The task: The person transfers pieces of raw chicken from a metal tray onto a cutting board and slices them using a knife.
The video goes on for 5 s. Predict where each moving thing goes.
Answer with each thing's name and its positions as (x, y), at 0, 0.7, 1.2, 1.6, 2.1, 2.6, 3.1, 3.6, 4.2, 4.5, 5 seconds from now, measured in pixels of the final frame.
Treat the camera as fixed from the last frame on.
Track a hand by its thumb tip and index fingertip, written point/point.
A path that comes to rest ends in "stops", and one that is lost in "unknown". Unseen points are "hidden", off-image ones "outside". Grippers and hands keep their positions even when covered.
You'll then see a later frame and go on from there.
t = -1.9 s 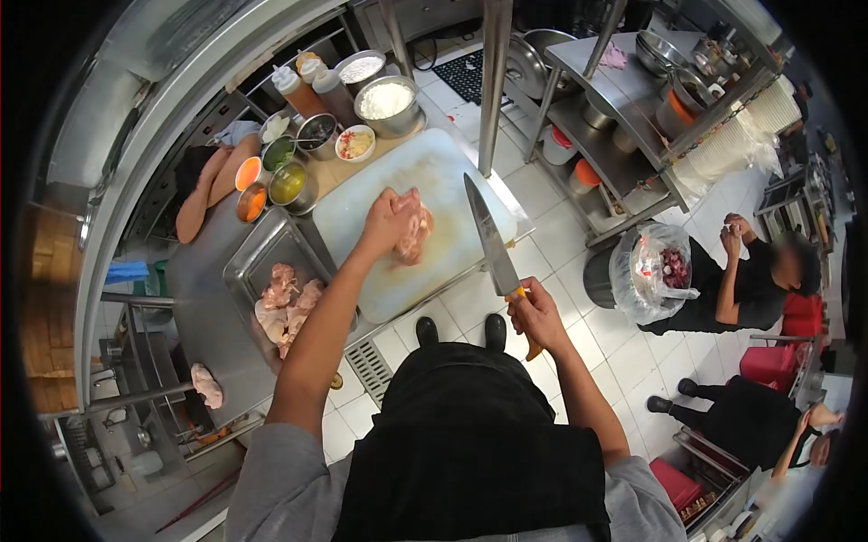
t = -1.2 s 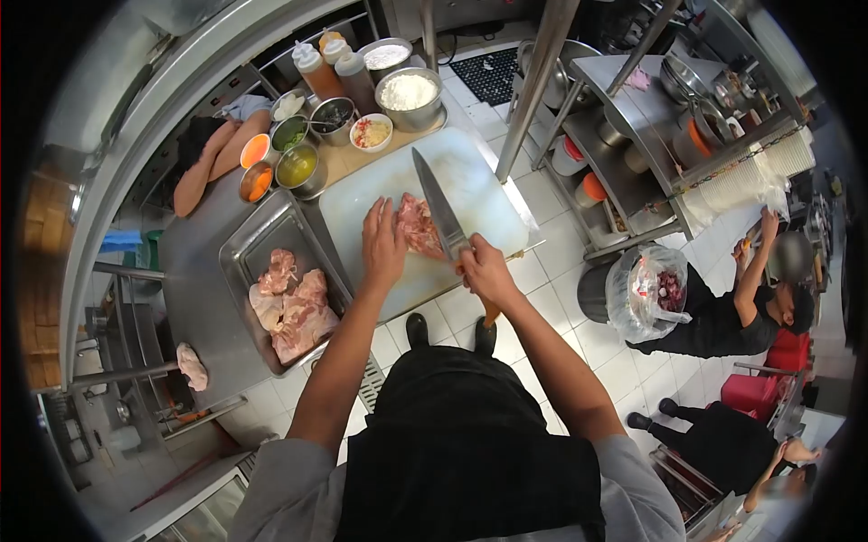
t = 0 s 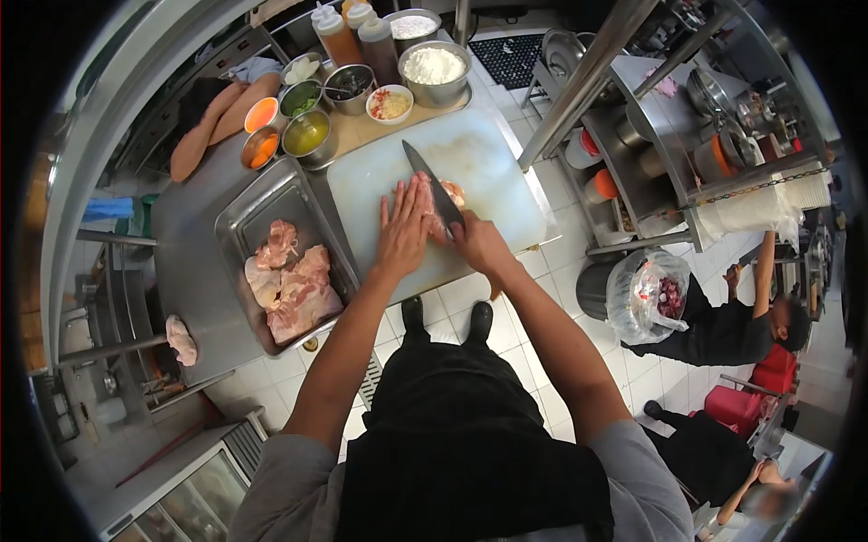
chef's knife with orange handle: (443, 206) (471, 283) (501, 250) (438, 202) (439, 220) (453, 268) (524, 244) (529, 284) (521, 250) (478, 212) (457, 209)
boneless raw chicken piece: (439, 213) (440, 217) (439, 215) (430, 216) (430, 215) (435, 219) (441, 226) (436, 228) (457, 205) (454, 206) (464, 205)
right hand: (453, 223)/(465, 224) (487, 310)/(498, 312) (515, 278)/(518, 291) (449, 222)/(457, 226) (454, 246)/(462, 245) (467, 297)/(479, 298) (536, 273)/(540, 291) (537, 317)/(540, 334) (531, 285)/(535, 302) (485, 230)/(488, 243) (461, 231)/(471, 231)

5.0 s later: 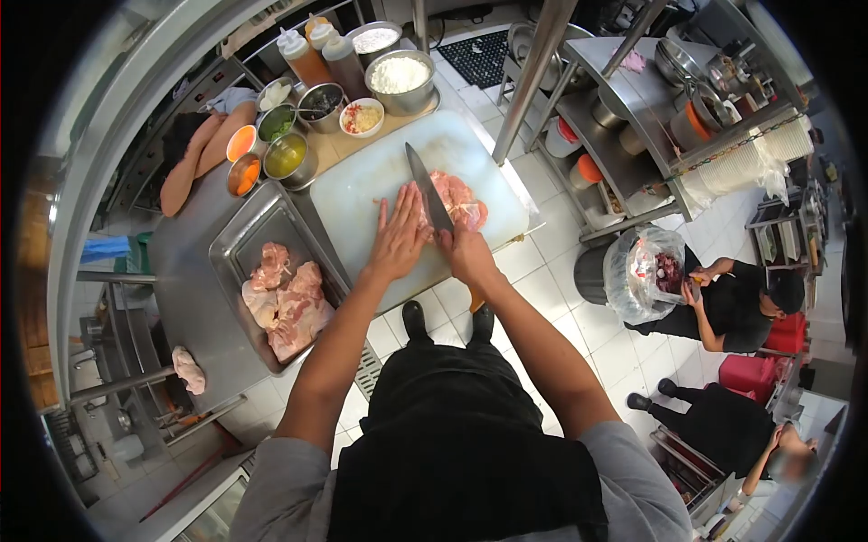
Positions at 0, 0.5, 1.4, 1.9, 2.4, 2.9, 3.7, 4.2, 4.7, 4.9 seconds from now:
chef's knife with orange handle: (437, 210) (436, 221) (450, 304) (480, 254) (416, 220) (428, 273) (518, 267) (522, 256) (501, 243) (490, 239)
boneless raw chicken piece: (445, 206) (443, 207) (440, 210) (435, 210) (439, 208) (435, 210) (417, 216) stops
right hand: (443, 230)/(454, 230) (445, 245)/(455, 254) (461, 326)/(473, 330) (487, 278)/(493, 294) (421, 239)/(429, 210) (443, 312)/(448, 275) (531, 303)/(540, 300) (530, 294)/(537, 290) (510, 281)/(519, 279) (503, 280)/(512, 277)

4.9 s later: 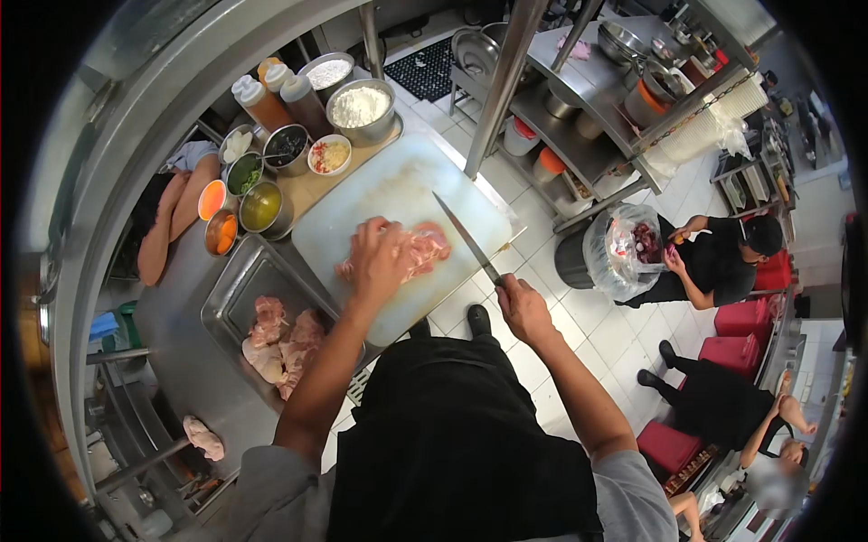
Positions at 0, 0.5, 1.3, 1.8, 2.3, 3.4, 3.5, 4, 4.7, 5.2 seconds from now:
chef's knife with orange handle: (479, 255) (469, 242) (442, 225) (424, 224) (438, 233) (426, 219) (422, 229) (438, 231) (456, 243) (412, 217)
boneless raw chicken piece: (401, 252) (389, 260) (384, 263) (380, 265) (380, 264) (379, 264) (379, 264) stops
left hand: (406, 245)/(401, 225) (435, 244)/(430, 233) (438, 241)/(429, 232) (435, 244)/(426, 235) (436, 247)/(427, 238) (431, 245)/(421, 235) (432, 246)/(423, 237) (431, 243)/(423, 237) (427, 243)/(421, 238) (422, 247)/(414, 236)
right hand: (500, 291)/(506, 286) (497, 275)/(499, 263) (473, 242)/(475, 231) (459, 243)/(459, 231) (473, 253)/(476, 244) (462, 239)/(464, 230) (461, 248)/(462, 238) (474, 256)/(476, 244) (496, 265)/(494, 250) (446, 240)/(436, 215)

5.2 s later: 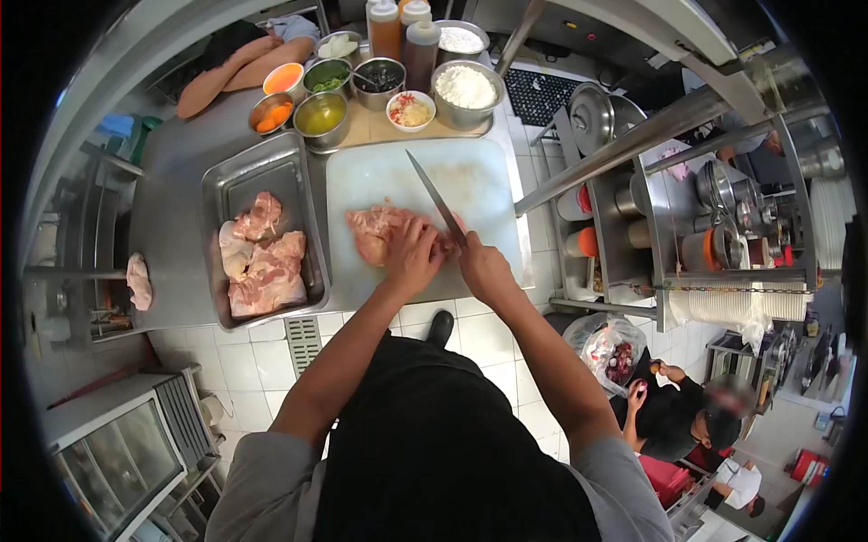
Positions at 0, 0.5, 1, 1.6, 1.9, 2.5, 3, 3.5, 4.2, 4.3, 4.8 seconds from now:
chef's knife with orange handle: (446, 214) (468, 282) (429, 218) (429, 218) (424, 221) (418, 206) (445, 258) (422, 207) (417, 222) (412, 209) (429, 239)
left hand: (437, 246)/(437, 232) (435, 246)/(433, 234) (422, 239)/(423, 222) (421, 240)/(423, 226) (420, 234)/(420, 224) (417, 239)/(418, 227) (411, 235)/(412, 222) (411, 234)/(411, 220) (409, 234)/(407, 228) stops
right hand: (462, 254)/(468, 226) (488, 325)/(493, 316) (448, 253)/(457, 231) (450, 257)/(456, 241) (445, 256)/(450, 235) (431, 240)/(437, 217) (467, 301)/(472, 287) (439, 239)/(445, 226) (440, 265)/(445, 240) (432, 246)/(437, 214) (448, 282)/(453, 265)

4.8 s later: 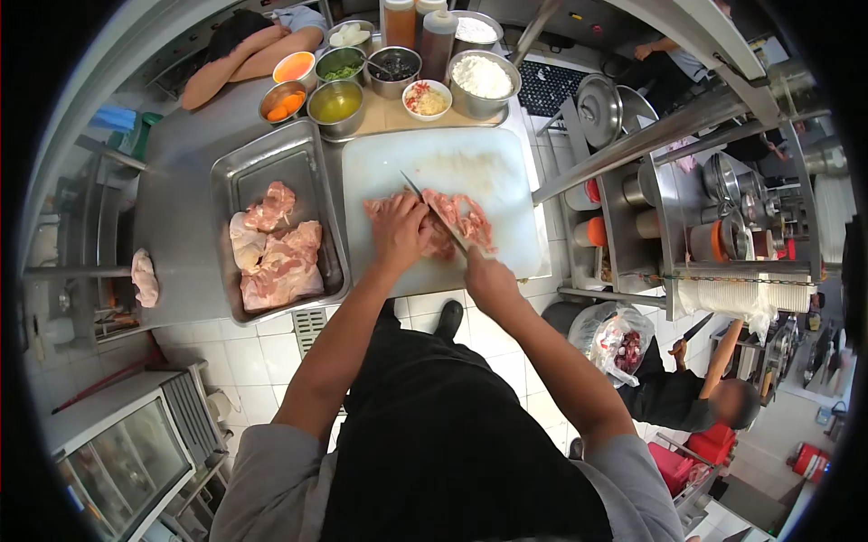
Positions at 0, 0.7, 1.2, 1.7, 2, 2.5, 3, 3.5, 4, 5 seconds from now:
chef's knife with orange handle: (449, 228) (435, 204) (448, 205) (477, 257) (442, 199) (474, 261) (433, 200) (465, 265) (410, 199) (422, 221)
boneless raw chicken piece: (404, 226) (399, 221) (387, 225) (386, 224) (385, 225) (382, 224) (386, 226) (381, 224) (383, 223) (386, 228)
left hand: (425, 225)/(424, 214) (414, 223)/(411, 202) (428, 229)/(425, 214) (438, 227)/(435, 220) (436, 230)/(433, 217) (430, 235)/(426, 222) (425, 235)/(420, 222) (420, 234)/(416, 221) (412, 236)/(406, 218) (409, 235)/(400, 215)
right hand: (468, 271)/(473, 254) (458, 245)/(464, 229) (472, 251)/(477, 235) (502, 305)/(506, 289) (465, 233)/(471, 223) (501, 304)/(504, 286) (456, 240)/(462, 221) (496, 309)/(500, 295) (440, 235)/(446, 224) (449, 255)/(454, 249)

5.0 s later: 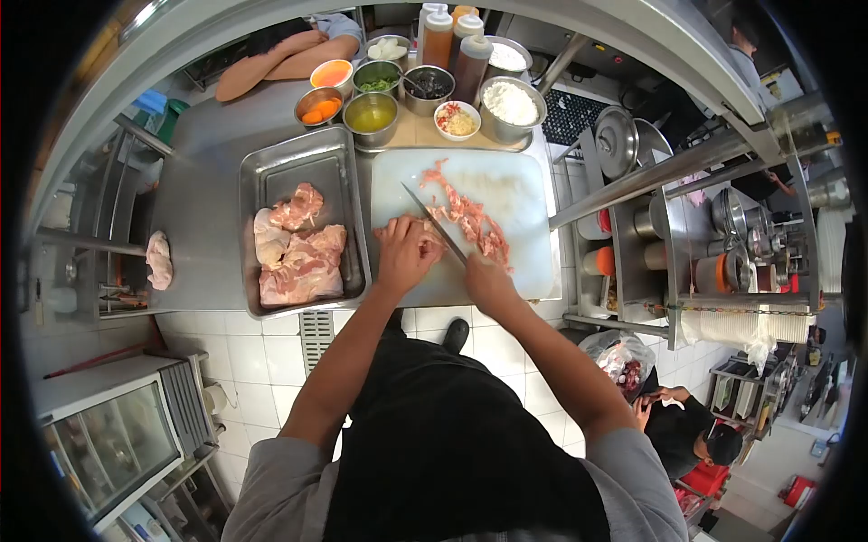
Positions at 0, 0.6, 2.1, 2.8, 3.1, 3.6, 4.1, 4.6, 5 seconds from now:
chef's knife with orange handle: (445, 236) (484, 231) (458, 224) (481, 279) (443, 213) (453, 247) (434, 207) (427, 225) (465, 267)
boneless raw chicken piece: (411, 240) (435, 247) (441, 257) (441, 258) (441, 258) (440, 258) (437, 257) (437, 261) (443, 263)
left hand: (432, 248)/(425, 228) (442, 248)/(433, 228) (441, 248)/(442, 235) (438, 241)/(437, 234) (439, 243)/(436, 235) (438, 247)/(438, 239) (435, 246)/(434, 233) (435, 249)/(432, 237) (437, 249)/(435, 240)
right hand: (468, 270)/(472, 266) (502, 263)/(504, 254) (476, 253)/(480, 243) (505, 321)/(508, 309) (463, 242)/(470, 235) (477, 291)/(483, 278) (452, 240)/(456, 224) (456, 263)/(461, 255) (492, 308)/(496, 297)

